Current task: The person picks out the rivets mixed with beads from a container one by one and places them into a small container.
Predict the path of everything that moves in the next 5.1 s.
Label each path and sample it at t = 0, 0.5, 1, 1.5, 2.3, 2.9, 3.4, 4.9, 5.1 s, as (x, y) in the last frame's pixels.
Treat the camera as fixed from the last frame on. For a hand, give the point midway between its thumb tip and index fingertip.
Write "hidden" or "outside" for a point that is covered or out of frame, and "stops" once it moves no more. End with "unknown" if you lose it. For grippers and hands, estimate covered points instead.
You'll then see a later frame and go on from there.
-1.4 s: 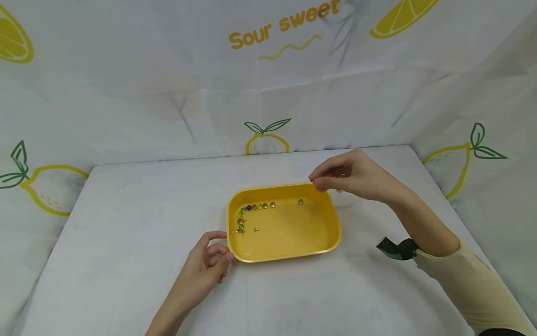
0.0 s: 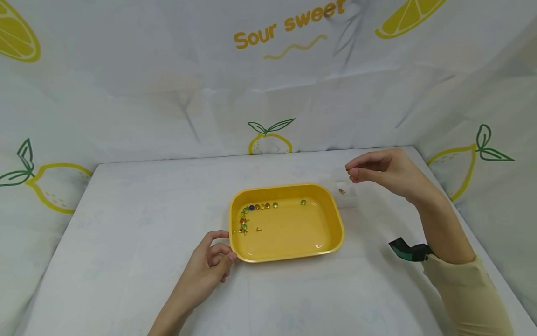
right hand: (357, 172) (361, 172) (360, 176) (362, 179) (362, 180) (361, 180) (357, 180) (295, 191) (287, 195)

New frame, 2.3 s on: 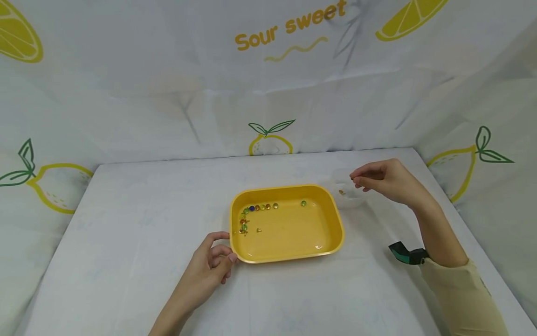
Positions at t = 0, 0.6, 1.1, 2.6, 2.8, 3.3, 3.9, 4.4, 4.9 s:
right hand: (362, 181) (362, 181) (357, 181) (296, 192) (288, 196) (272, 204) (266, 213) (264, 228) (264, 233)

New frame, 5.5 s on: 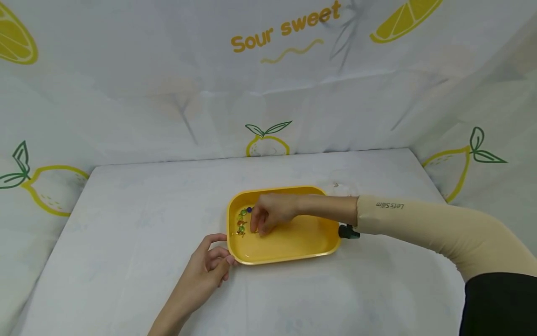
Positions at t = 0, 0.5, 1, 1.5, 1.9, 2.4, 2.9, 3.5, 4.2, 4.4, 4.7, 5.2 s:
small gold rivet: hidden (259, 235) (262, 237) (264, 234) (262, 233) (259, 225) (260, 215) (272, 206) (297, 189) (309, 183) (324, 175) (338, 170)
right hand: (263, 235) (265, 237) (269, 238) (271, 236) (269, 234) (267, 227) (268, 218) (282, 207) (307, 191) (319, 185) (334, 178) (347, 173)

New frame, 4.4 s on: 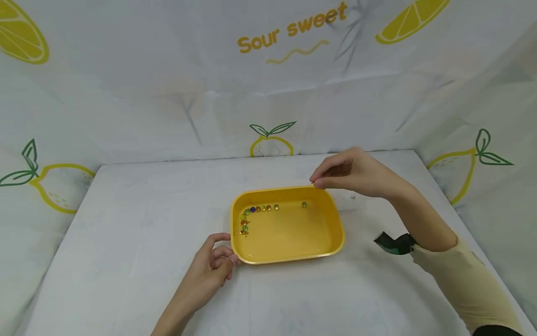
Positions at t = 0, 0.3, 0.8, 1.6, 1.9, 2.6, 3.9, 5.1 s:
small gold rivet: (313, 183) (329, 175) (343, 171) (348, 176) (348, 178) (349, 180) (350, 179) hidden
right hand: (323, 186) (338, 179) (351, 174) (358, 178) (357, 180) (358, 183) (359, 182) (345, 177)

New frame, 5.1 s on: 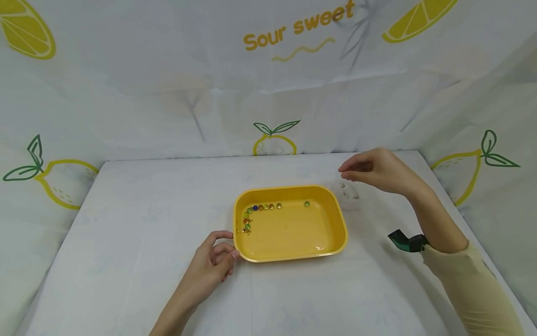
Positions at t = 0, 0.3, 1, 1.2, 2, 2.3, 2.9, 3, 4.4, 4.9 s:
right hand: (349, 177) (340, 178) (320, 181) (313, 181) (277, 187) (268, 193) (256, 208) (255, 210) (250, 230) (251, 232)

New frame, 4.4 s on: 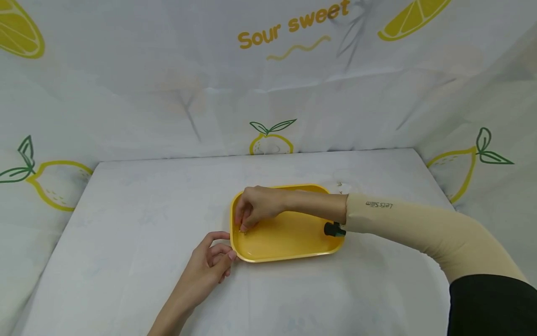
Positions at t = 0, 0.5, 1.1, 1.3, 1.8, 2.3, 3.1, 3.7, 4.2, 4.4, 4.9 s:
small gold rivet: hidden hidden (239, 232) (240, 233) (241, 234) (240, 233) (240, 224) (242, 211) (250, 204) (256, 201) (274, 193)
right hand: (246, 230) (248, 232) (248, 235) (247, 235) (248, 234) (248, 233) (247, 225) (250, 211) (258, 206) (265, 202) (284, 195)

